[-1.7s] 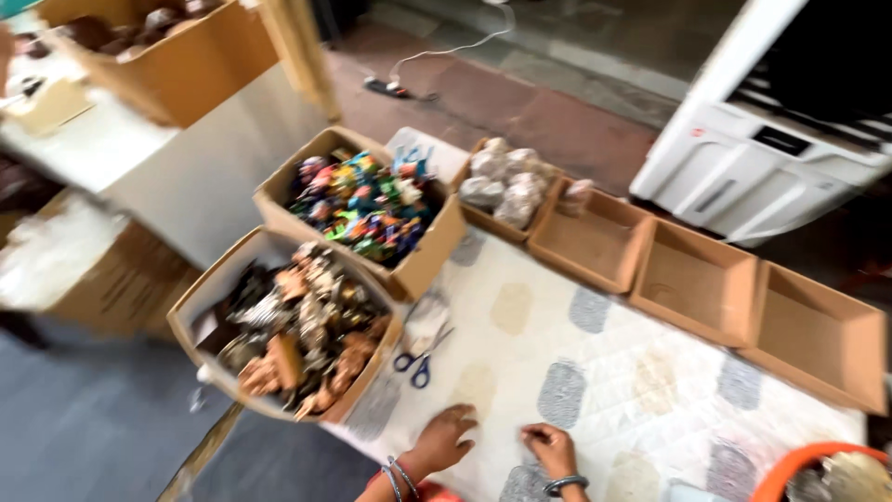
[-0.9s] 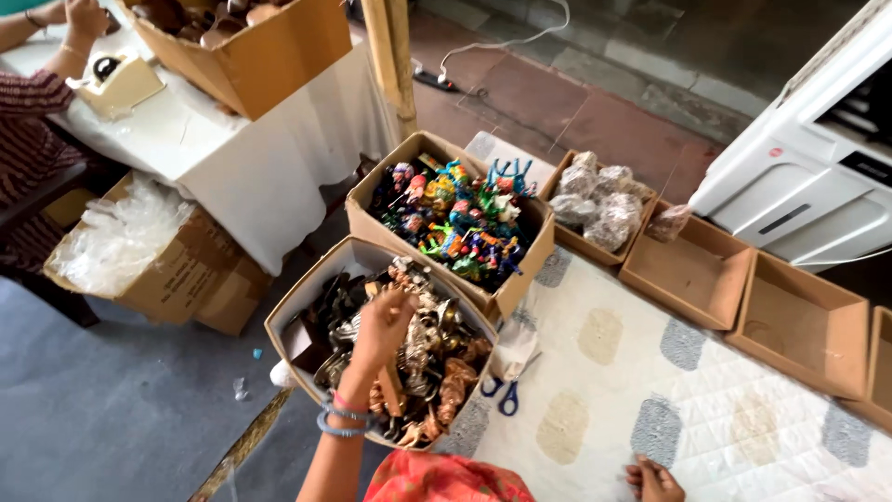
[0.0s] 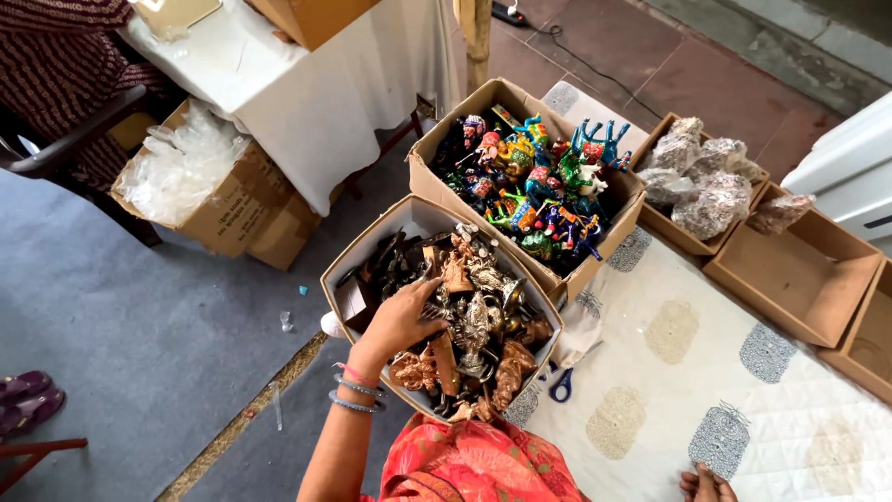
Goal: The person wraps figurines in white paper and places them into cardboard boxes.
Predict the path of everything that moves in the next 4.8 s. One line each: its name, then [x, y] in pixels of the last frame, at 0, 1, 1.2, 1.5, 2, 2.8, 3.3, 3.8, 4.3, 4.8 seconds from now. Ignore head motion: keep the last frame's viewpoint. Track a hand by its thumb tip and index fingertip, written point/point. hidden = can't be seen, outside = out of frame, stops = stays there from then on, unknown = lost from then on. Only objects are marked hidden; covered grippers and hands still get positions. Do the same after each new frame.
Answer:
small copper figurine: [456, 273] [462, 265] [457, 265] [440, 255] [519, 324] [631, 408] [626, 413] [630, 418] [637, 417] [639, 412]
folded white cloth: [578, 333] [578, 333] [578, 333] [578, 333] [554, 324] [694, 447] [651, 402] [655, 401] [662, 403] [663, 445]
left hand: [444, 323]/[438, 280] [470, 287]/[458, 245] [463, 285]/[452, 251] [445, 258]/[434, 243] [533, 346]/[498, 279] [614, 423]/[622, 399] [618, 425]/[617, 411] [623, 426]/[619, 411] [634, 439]/[625, 412] [635, 435]/[621, 412]
right hand: [700, 461]/[697, 465] [698, 461]/[694, 467] [698, 464]/[695, 471] [693, 461]/[692, 461] [542, 361]/[546, 327] [659, 464]/[675, 448] [638, 441]/[633, 403] [656, 432]/[652, 397] [659, 434]/[647, 399] [649, 466]/[650, 429]

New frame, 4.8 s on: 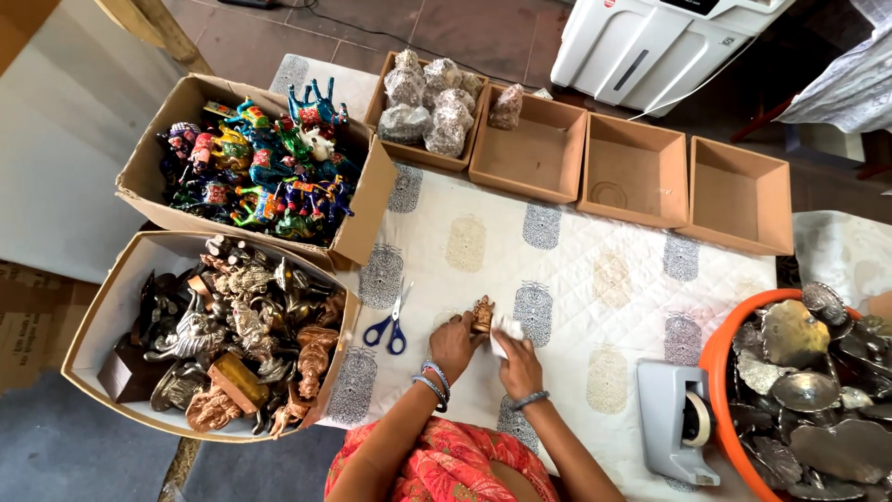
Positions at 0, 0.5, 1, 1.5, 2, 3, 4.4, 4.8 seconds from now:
small copper figurine: [482, 317] [480, 326] [490, 321] [491, 333] [500, 329] [487, 333] [479, 321] [480, 323]
folded white cloth: [506, 333] [484, 308] [511, 339] [502, 322] [515, 352] [505, 338] [489, 307] [493, 322]
left hand: [485, 337]/[469, 325] [487, 335]/[468, 326] [487, 340]/[476, 327] [485, 345]/[480, 331] [496, 352]/[488, 329] [487, 348]/[481, 320] [481, 331]/[480, 321] [480, 331]/[481, 322]
right hand: [508, 355]/[495, 325] [507, 328]/[479, 307] [522, 356]/[508, 332] [518, 341]/[494, 315] [528, 376]/[508, 344] [511, 372]/[498, 335] [505, 328]/[482, 301] [510, 347]/[485, 322]

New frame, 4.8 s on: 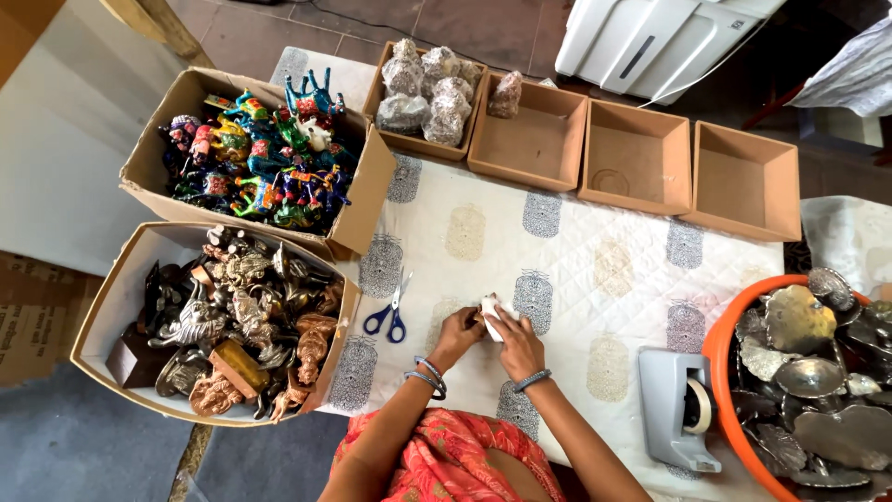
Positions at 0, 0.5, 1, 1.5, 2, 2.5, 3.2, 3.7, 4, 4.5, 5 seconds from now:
folded white cloth: [493, 314] [492, 303] [522, 304] [502, 326] [486, 318] [514, 315] [497, 325] [499, 327] [500, 330] [521, 300] [499, 290]
right hand: [512, 340]/[487, 315] [507, 327]/[493, 295] [528, 331]/[522, 303] [518, 347]/[496, 327] [506, 337]/[484, 320] [522, 326]/[516, 299] [507, 347]/[493, 317] [499, 338]/[499, 310] [501, 348]/[499, 321] [529, 324]/[523, 302] [513, 303]/[499, 285]

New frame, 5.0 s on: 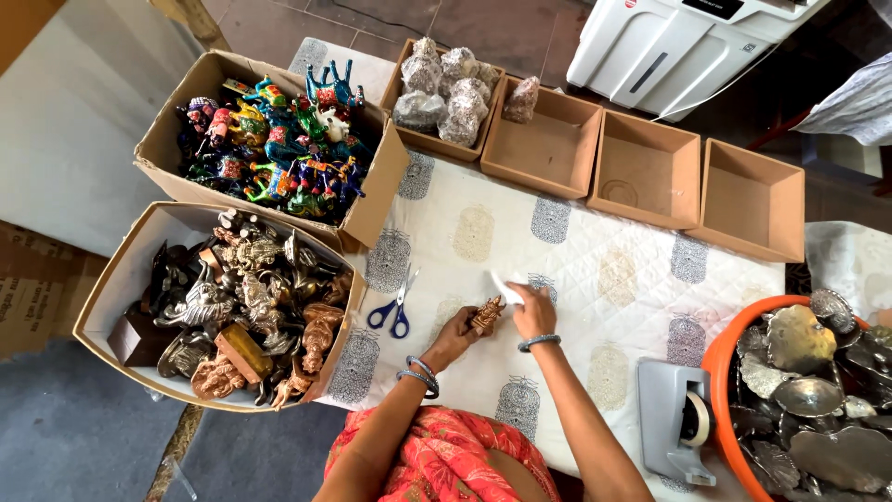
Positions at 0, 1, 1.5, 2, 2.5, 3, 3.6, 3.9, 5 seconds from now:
small copper figurine: [486, 317] [484, 312] [484, 313] [506, 318] [499, 314] [504, 324] [506, 313] [500, 304] [494, 318]
folded white cloth: [506, 290] [513, 325] [501, 338] [516, 323] [523, 329] [520, 319] [528, 314] [523, 328] [504, 339]
left hand: [481, 330]/[482, 311] [480, 324]/[480, 305] [478, 325]/[479, 306] [494, 322]/[483, 292] [502, 336]/[492, 297] [500, 343]/[484, 281] [502, 330]/[486, 279] [499, 322]/[481, 277] unknown
right hand: [520, 304]/[507, 285] [525, 346]/[517, 327] [509, 357]/[502, 331] [508, 330]/[512, 310] [509, 326]/[516, 316] [522, 321]/[515, 305] [530, 306]/[531, 300] [515, 328]/[514, 322] [493, 325]/[499, 317]

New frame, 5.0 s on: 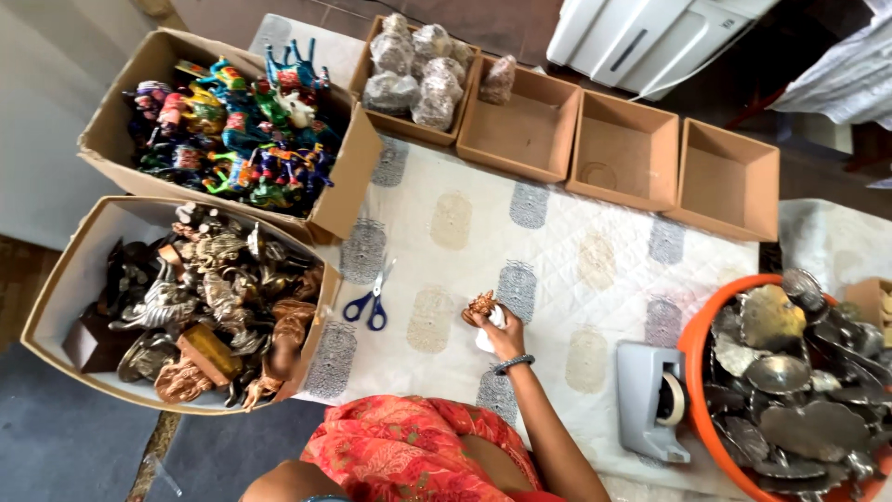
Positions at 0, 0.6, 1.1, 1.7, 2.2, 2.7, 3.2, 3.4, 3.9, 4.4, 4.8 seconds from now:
small copper figurine: [479, 308] [487, 308] [487, 308] [473, 300] [459, 313] [466, 310] [466, 311] [464, 312] [470, 307] [480, 293] [482, 292]
folded white cloth: [489, 329] [496, 329] [496, 329] [478, 302] [468, 305] [477, 309] [503, 322] [473, 307] [479, 307] [507, 296] [489, 311]
right hand: [478, 315]/[485, 307] [483, 315]/[490, 310] [484, 315]/[490, 309] [487, 322]/[484, 294] [484, 319]/[467, 292] [487, 329]/[472, 296] [514, 338]/[501, 317] [491, 322]/[476, 297] [491, 326]/[477, 297] [509, 319]/[508, 290] [485, 340]/[483, 311]

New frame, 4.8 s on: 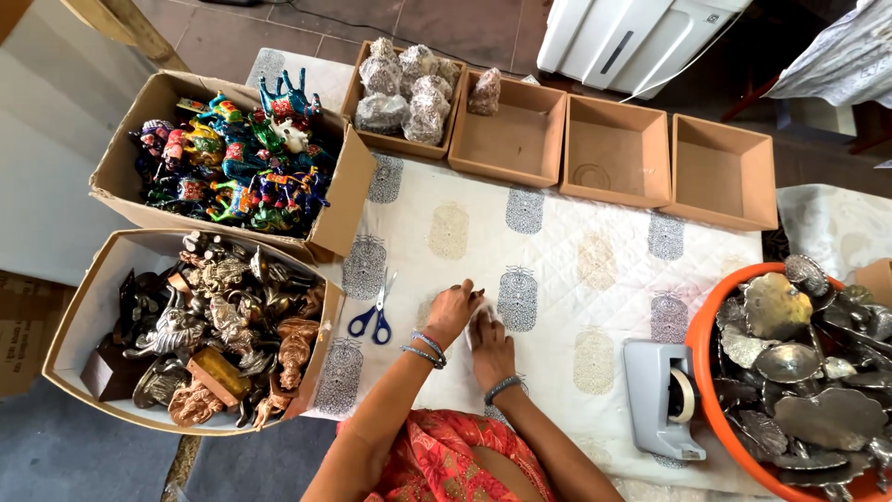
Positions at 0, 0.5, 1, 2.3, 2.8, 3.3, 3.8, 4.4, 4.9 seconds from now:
folded white cloth: [484, 315] [482, 301] [491, 325] [481, 322] [471, 301] [495, 302] [491, 326] [470, 309] [488, 323]
left hand: [480, 297]/[467, 294] [469, 307]/[466, 295] [463, 307]/[461, 300] [464, 308]/[463, 301] [462, 308]/[462, 298] [463, 308]/[461, 299] [462, 309]/[461, 300] [464, 308]/[462, 298] [471, 322]/[462, 298]
right hand: [482, 345]/[478, 316] [494, 320]/[493, 292] [504, 333]/[486, 314] [495, 342]/[479, 313] [485, 324]/[463, 298] [504, 320]/[495, 293] [500, 335]/[488, 311] [479, 334]/[462, 305] [496, 337]/[484, 311]

